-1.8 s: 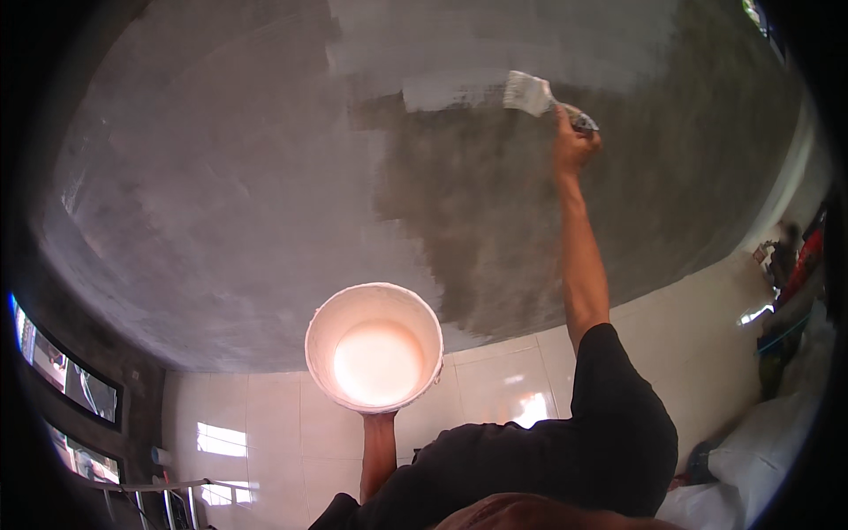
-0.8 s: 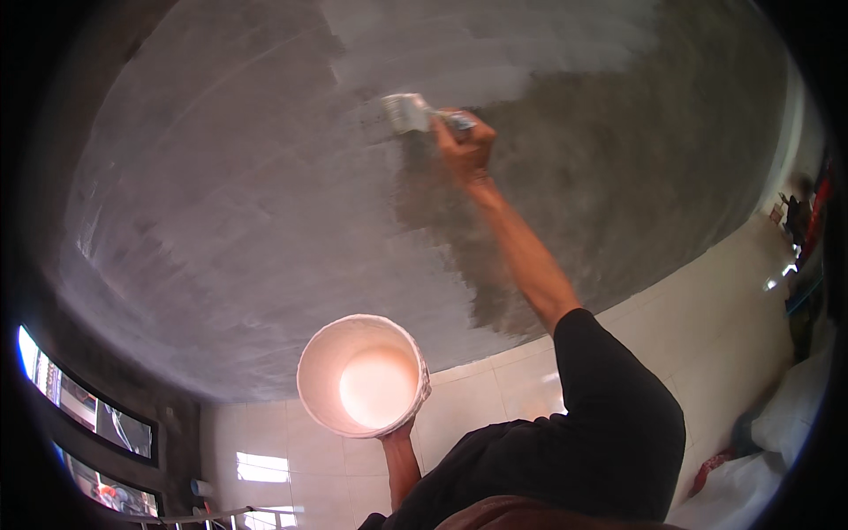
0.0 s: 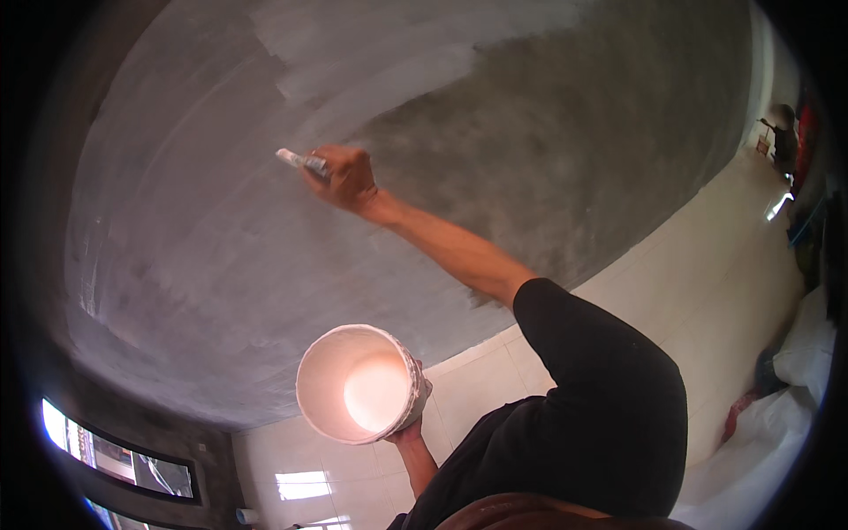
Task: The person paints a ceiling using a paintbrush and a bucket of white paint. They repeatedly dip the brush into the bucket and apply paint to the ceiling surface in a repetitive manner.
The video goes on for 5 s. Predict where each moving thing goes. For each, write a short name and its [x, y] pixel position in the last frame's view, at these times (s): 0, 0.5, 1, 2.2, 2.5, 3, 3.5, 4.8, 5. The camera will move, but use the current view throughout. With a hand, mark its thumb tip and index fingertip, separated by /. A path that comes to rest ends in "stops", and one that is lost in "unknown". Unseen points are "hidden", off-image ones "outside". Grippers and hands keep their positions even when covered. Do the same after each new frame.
paintbrush: [301, 162] [532, 57] [389, 105] [457, 82] [548, 53] [314, 152] [506, 63] [448, 311] [450, 316]
white paint bucket: [359, 384] [361, 381] [358, 374] [360, 373] [373, 373] [374, 384] [379, 373] [463, 340] [476, 335]
left hand: [354, 399]/[373, 363] [363, 393]/[383, 356] [361, 390]/[381, 354] [366, 389]/[381, 349] [371, 394]/[390, 355] [369, 398]/[386, 365] [374, 389]/[395, 356] unknown
right hand: [311, 165]/[315, 160] [534, 54]/[542, 56] [399, 112]/[402, 102] [475, 83]/[478, 79] [542, 58]/[547, 55] [322, 161]/[323, 148] [516, 64]/[522, 63] [458, 318]/[458, 299] [461, 322]/[463, 303]

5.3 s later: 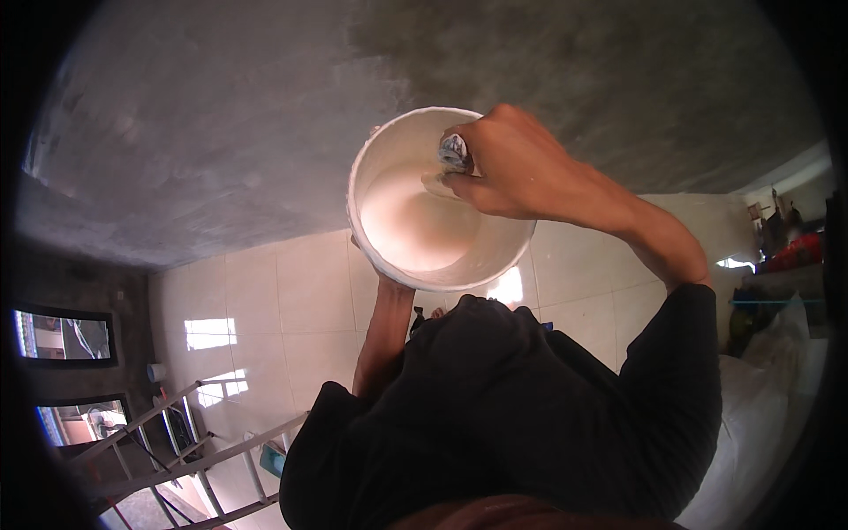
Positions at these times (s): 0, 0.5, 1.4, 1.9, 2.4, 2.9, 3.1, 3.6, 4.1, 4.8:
paintbrush: [449, 168] [469, 148] [481, 153] [478, 189] [471, 126] [546, 167] [540, 125] [548, 169] [539, 124] [547, 174]
white paint bucket: [440, 199] [438, 192] [433, 200] [440, 180] [406, 181] [439, 182] [448, 184] [445, 188] [440, 192] [422, 179]
left hand: [353, 220]/[394, 187] [347, 221]/[395, 183] [383, 203]/[424, 187] [394, 195]/[430, 183] [378, 208]/[418, 186] [393, 220]/[431, 186] [402, 224]/[435, 186] [369, 231]/[415, 191] [403, 222]/[433, 190] [404, 211]/[435, 189]
right hand: [461, 183]/[471, 166] [490, 166]/[483, 140] [499, 177]/[495, 147] [493, 189]/[493, 177] [499, 149]/[485, 126] [566, 164]/[547, 152] [564, 141]/[553, 116] [576, 174]/[566, 151] [550, 152]/[552, 124] [569, 173]/[557, 153]

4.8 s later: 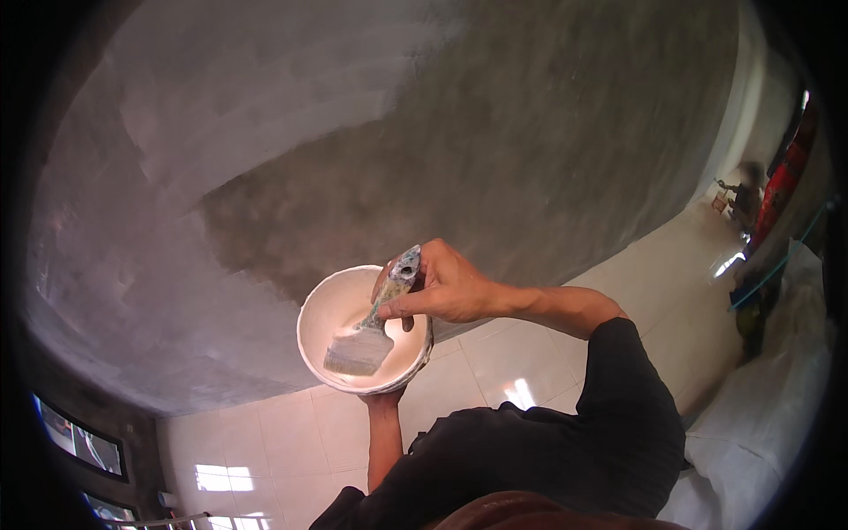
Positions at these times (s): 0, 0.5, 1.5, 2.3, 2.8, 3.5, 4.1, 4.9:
paintbrush: [375, 318] [382, 277] [377, 264] [362, 296] [360, 332] [372, 263] [362, 329] [456, 85]
left hand: [354, 356]/[376, 335] [336, 359]/[363, 325] [346, 360]/[368, 333] [349, 364]/[375, 339] [337, 366]/[364, 340] [334, 361]/[363, 334] [327, 369]/[359, 334] unknown
right hand: [387, 313]/[384, 302] [399, 287]/[391, 270] [394, 276]/[384, 252] [377, 306]/[372, 285] [379, 337]/[371, 318] [385, 279]/[378, 257] [381, 311]/[375, 299] [477, 85]/[479, 83]

